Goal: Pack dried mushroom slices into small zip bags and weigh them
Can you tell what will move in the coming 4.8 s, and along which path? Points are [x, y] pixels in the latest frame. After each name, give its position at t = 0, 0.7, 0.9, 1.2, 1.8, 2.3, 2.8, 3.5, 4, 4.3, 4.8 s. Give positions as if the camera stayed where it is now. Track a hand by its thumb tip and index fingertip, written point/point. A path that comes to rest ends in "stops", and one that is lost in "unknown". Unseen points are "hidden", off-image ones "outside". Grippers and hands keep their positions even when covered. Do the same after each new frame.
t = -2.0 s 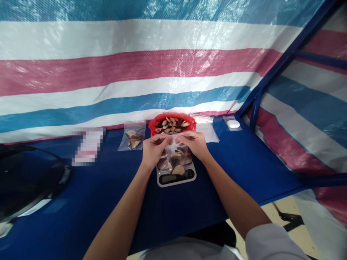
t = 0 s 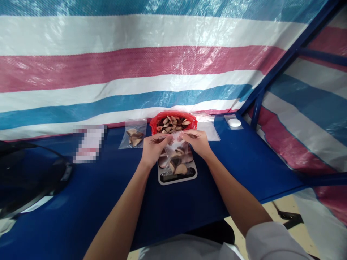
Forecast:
clear zip bag of mushroom slices: [176, 155] [176, 154] [176, 154] [176, 155] [176, 156] [175, 153] [175, 152] [172, 149] [148, 141] [132, 137] [117, 138]
left hand: [172, 137]/[172, 138] [170, 135]/[170, 137] [170, 136]/[169, 139] [171, 136]/[171, 139] [174, 137]/[173, 137] [173, 135]/[172, 136] [170, 134]/[170, 136] [163, 131]/[166, 133] [146, 136]/[145, 131] [130, 138]/[124, 126] [114, 134]/[108, 127]
right hand: [180, 135]/[179, 137] [179, 134]/[179, 135] [179, 134]/[178, 136] [178, 135]/[178, 136] [179, 136]/[178, 137] [181, 133]/[179, 135] [182, 132]/[181, 133] [183, 130]/[180, 130] [153, 124]/[152, 123] [135, 120]/[135, 120] [129, 140]/[124, 136]

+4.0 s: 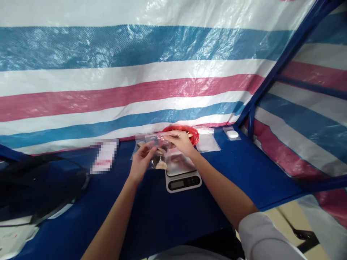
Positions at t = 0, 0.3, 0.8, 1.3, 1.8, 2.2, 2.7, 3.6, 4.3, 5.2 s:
clear zip bag of mushroom slices: [158, 152] [143, 149] [129, 150] [130, 147] [133, 146] [129, 148] stops
left hand: [157, 148]/[155, 143] [144, 149]/[138, 140] [128, 147]/[122, 141] [134, 153]/[139, 146] [137, 150]/[139, 145] [148, 156]/[150, 150] [160, 161]/[161, 154] stops
right hand: [163, 137]/[162, 136] [147, 134]/[147, 134] [141, 151]/[136, 148] [144, 154]/[140, 152] [146, 154]/[142, 153] [159, 157]/[155, 155] [202, 154]/[197, 150] [200, 159]/[196, 151] [200, 158]/[196, 151] [203, 146]/[200, 146]

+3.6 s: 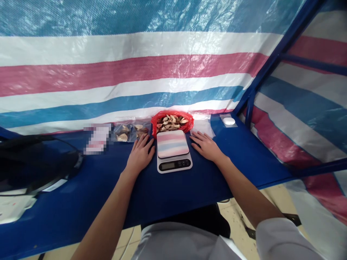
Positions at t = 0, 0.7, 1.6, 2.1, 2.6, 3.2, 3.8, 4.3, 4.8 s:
clear zip bag: hidden hidden [200, 126] [199, 127] [195, 130] [172, 139] [168, 133] [171, 132] [170, 126]
left hand: [154, 147]/[155, 140] [153, 147]/[154, 140] [153, 145]/[153, 138] [152, 145]/[152, 138] [157, 134]/[157, 129] [162, 127]/[166, 127] [158, 121]/[158, 119] [156, 118]/[157, 117] [164, 117]/[166, 123]
right hand: [193, 144]/[189, 137] [193, 144]/[189, 137] [196, 132]/[194, 132] [201, 128]/[200, 128] [194, 129]/[192, 129] [177, 128]/[176, 126] [175, 118]/[170, 124] [169, 117]/[167, 117] [173, 112]/[171, 115]

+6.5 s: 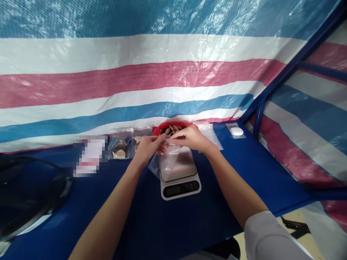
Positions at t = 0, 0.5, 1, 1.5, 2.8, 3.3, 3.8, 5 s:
clear zip bag: [167, 159] [168, 157] [169, 155] [175, 150] [174, 149] [164, 143] [154, 142] [151, 142]
left hand: [169, 134]/[168, 144] [173, 137]/[170, 144] [168, 140]/[163, 145] [186, 153]/[172, 127] [183, 151]/[172, 129] [173, 140]/[164, 130] [164, 136]/[156, 127] [161, 135]/[154, 126]
right hand: [171, 142]/[171, 144] [172, 142]/[173, 145] [178, 140]/[181, 145] [177, 139]/[180, 143] [172, 141]/[173, 144] [182, 131]/[179, 131] [173, 128]/[172, 129] [168, 130]/[173, 131]

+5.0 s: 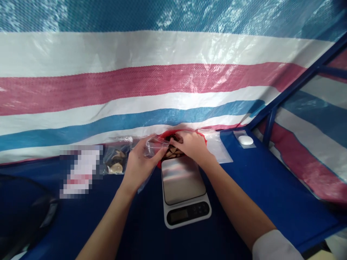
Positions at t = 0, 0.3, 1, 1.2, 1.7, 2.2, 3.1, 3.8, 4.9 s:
clear zip bag: [153, 156] [153, 156] [157, 157] [158, 156] [167, 159] [168, 161] [153, 160] stops
handful of dried mushroom slices: hidden [177, 142] [179, 142] [181, 142] [179, 148] [178, 149] hidden hidden hidden
left hand: [166, 148]/[157, 136] [165, 148]/[156, 136] [171, 150]/[162, 137] [172, 151]/[164, 138] [181, 161]/[174, 140] [184, 163]/[178, 144] [161, 149]/[152, 135] stops
right hand: [173, 139]/[177, 140] [175, 140]/[174, 140] [177, 143]/[173, 139] [177, 141]/[172, 137] [179, 152]/[169, 145] [176, 156]/[163, 150] [166, 155]/[164, 149] [168, 150]/[166, 145] [170, 144]/[169, 142]

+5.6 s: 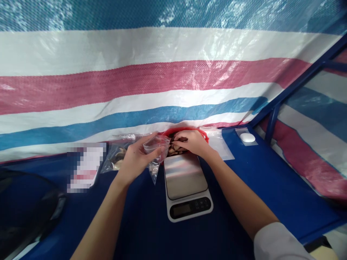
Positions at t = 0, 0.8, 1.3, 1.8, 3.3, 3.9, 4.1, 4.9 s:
clear zip bag: [156, 157] [168, 158] [169, 156] [157, 155] [157, 156] [163, 155] [166, 155] [168, 157]
handful of dried mushroom slices: [179, 142] [179, 147] [172, 150] hidden hidden hidden hidden hidden
left hand: [166, 147]/[158, 134] [181, 158]/[178, 141] [178, 158]/[169, 133] [169, 149]/[160, 134] [172, 154]/[168, 139] [173, 155]/[170, 139] [176, 157]/[172, 139] [179, 157]/[175, 137]
right hand: [175, 142]/[173, 142] [175, 153]/[171, 151] [174, 153]/[167, 151] [179, 146]/[177, 149] [187, 145]/[186, 147] [184, 144]/[180, 142] [183, 145]/[178, 142] [174, 154]/[168, 153]

